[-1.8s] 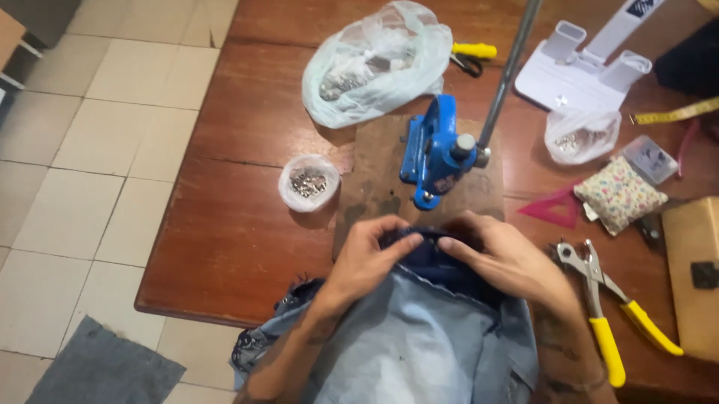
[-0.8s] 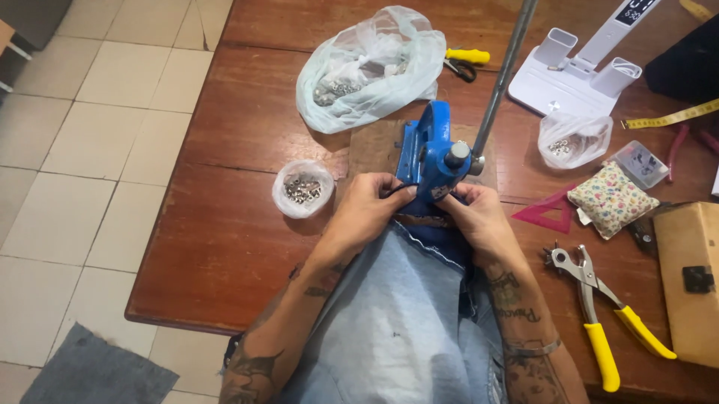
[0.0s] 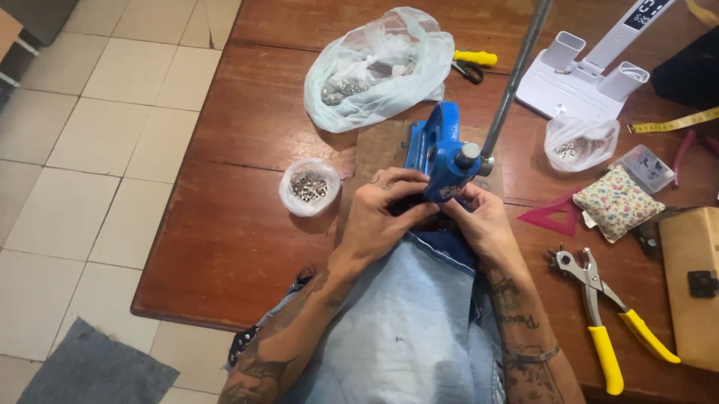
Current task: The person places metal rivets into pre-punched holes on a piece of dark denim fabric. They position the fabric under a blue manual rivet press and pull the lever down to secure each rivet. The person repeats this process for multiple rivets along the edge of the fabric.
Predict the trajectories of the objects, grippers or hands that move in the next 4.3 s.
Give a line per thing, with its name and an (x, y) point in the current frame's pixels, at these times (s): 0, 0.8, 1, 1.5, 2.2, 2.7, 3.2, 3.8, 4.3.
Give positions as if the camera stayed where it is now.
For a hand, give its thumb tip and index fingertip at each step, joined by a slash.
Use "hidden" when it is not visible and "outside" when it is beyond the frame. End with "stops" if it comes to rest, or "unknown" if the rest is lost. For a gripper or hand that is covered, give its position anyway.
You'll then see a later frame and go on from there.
denim garment with dark studded edge: (399, 320) (408, 311) (409, 312) (407, 309) (408, 308) (402, 319) (401, 315) (404, 317) (407, 330)
metal press lever with blue grip: (529, 43) (529, 43) (529, 43) (529, 43) (529, 43) (529, 43) (529, 43) (529, 43) (554, 50)
left hand: (436, 209)/(433, 189) (434, 214)/(433, 196) (435, 215)/(435, 197) (435, 216)/(436, 196) (435, 215)/(436, 195) (433, 213)/(435, 193) (433, 213)/(436, 190) (427, 214)/(428, 164) outside
right hand: (432, 194)/(437, 197) (473, 127)/(494, 125) (480, 132)/(498, 127) (491, 137)/(499, 130) (507, 144)/(507, 141) (438, 199)/(449, 200) (435, 210)/(437, 195) (442, 201)/(442, 187) (437, 204)/(436, 193)

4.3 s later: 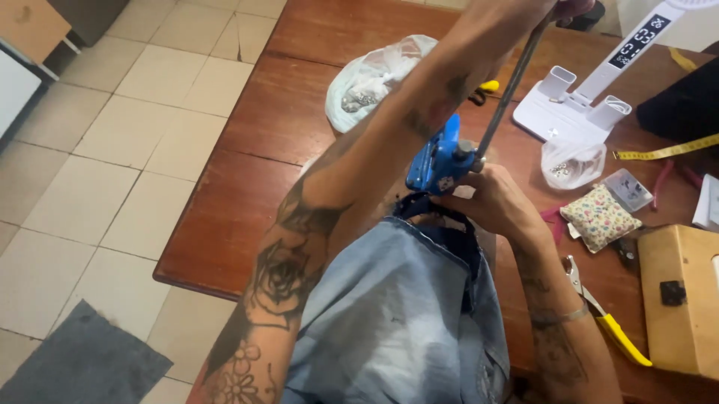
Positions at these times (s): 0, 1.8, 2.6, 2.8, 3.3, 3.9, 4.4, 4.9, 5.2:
denim garment with dark studded edge: (399, 309) (409, 309) (402, 333) (400, 359) (405, 345) (398, 330) (394, 343) (397, 336) (397, 335)
right hand: (434, 198)/(434, 188) (456, 187)/(453, 215) (470, 232)/(471, 254) (505, 251)/(487, 274) (484, 244)/(487, 269) (428, 292)/(419, 266) (348, 204)/(343, 201) (326, 185)/(322, 181) (402, 216)/(403, 206)

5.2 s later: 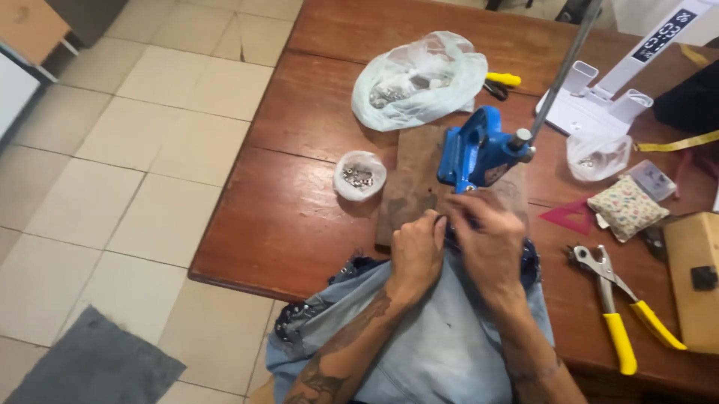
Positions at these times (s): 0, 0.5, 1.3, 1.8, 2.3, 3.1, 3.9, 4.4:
denim garment with dark studded edge: (433, 325) (434, 327) (443, 300) (442, 289) (441, 289) (439, 293) (449, 279) (451, 283)
left hand: (438, 224)/(435, 231) (442, 216)/(440, 224) (448, 183)/(448, 190) (453, 167)/(451, 175) (454, 170)/(452, 177) (476, 197)/(477, 183) stops
right hand: (442, 206)/(444, 196) (471, 192)/(480, 185) (492, 194)/(492, 202) (476, 185)/(483, 194) (475, 184)/(485, 193) (477, 190)/(484, 196) (509, 160)/(513, 156) (511, 156)/(518, 148)

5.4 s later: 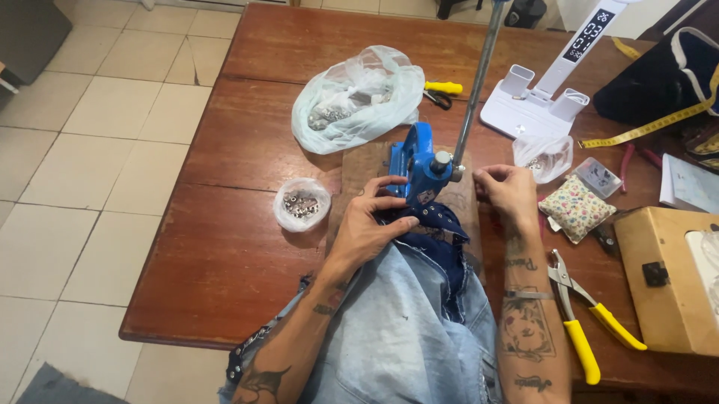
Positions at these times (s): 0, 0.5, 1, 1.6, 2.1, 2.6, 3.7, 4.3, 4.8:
denim garment with dark studded edge: (402, 314) (397, 314) (393, 319) (393, 318) (387, 312) (391, 326) (392, 329) (399, 317) (397, 354)
metal press lever with blue grip: (484, 62) (484, 62) (484, 62) (484, 62) (484, 62) (535, 133) (485, 100) (481, 63) (481, 63)
left hand: (417, 222)/(414, 204) (416, 222)/(414, 202) (417, 222)/(415, 199) (416, 221)/(414, 197) (459, 62)/outside (619, 151)/(615, 135) outside/(559, 29) (388, 201)/(369, 202) (390, 247)/(396, 251)
right hand: (474, 172)/(476, 170) (423, 206)/(428, 203) (409, 216)/(415, 213) (416, 217)/(420, 209) (413, 212)/(416, 207) (443, 175)/(432, 159) (426, 204)/(422, 207) (418, 184)/(412, 193) (416, 262)/(419, 276)

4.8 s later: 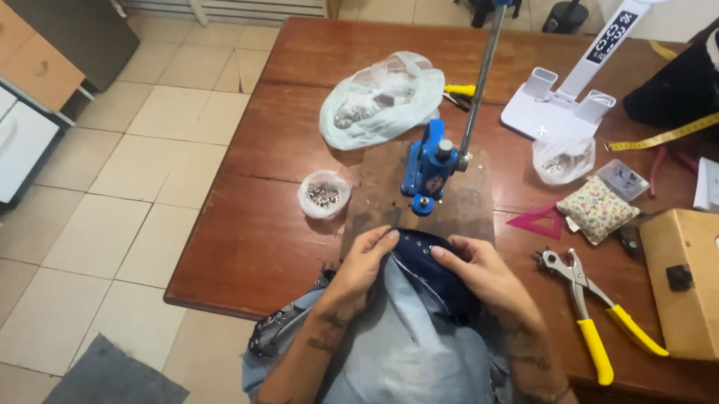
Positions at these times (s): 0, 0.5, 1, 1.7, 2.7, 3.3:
denim garment with dark studded edge: (404, 331) (393, 333) (396, 339) (393, 345) (399, 340) (401, 329)
left hand: (402, 231)/(409, 235) (410, 246)/(414, 252) (403, 244)/(400, 253) (400, 252)/(395, 262) (405, 242)/(405, 253) (395, 229)/(402, 236)
right hand: (427, 246)/(430, 260) (443, 232)/(449, 232) (324, 192)/(325, 192) (355, 212)/(355, 197) (426, 237)/(430, 231) (450, 214)/(445, 218)

